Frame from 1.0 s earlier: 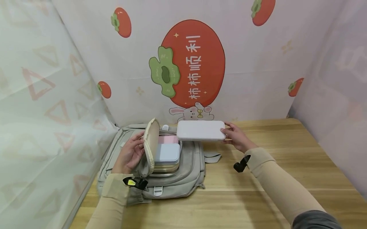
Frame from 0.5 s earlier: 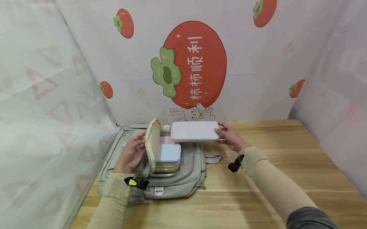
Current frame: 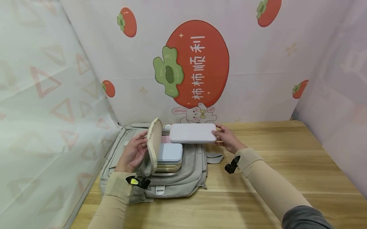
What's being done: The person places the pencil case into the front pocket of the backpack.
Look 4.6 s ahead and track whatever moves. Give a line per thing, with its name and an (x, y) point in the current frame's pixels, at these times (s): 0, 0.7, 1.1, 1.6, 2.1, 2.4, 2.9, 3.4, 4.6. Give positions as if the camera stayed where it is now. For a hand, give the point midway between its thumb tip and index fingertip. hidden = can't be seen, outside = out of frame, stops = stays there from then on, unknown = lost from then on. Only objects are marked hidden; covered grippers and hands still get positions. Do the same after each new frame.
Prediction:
white pencil case: (193, 133) (188, 136) (182, 137) (179, 139) (173, 141) (173, 141) (171, 142) (169, 142) hidden
left hand: (148, 135) (157, 136) (157, 136) (161, 134) (159, 136) (159, 136) (160, 137) (157, 137) (171, 144)
right hand: (214, 128) (208, 131) (202, 133) (198, 135) (186, 136) (182, 137) (176, 139) (176, 140) (190, 149)

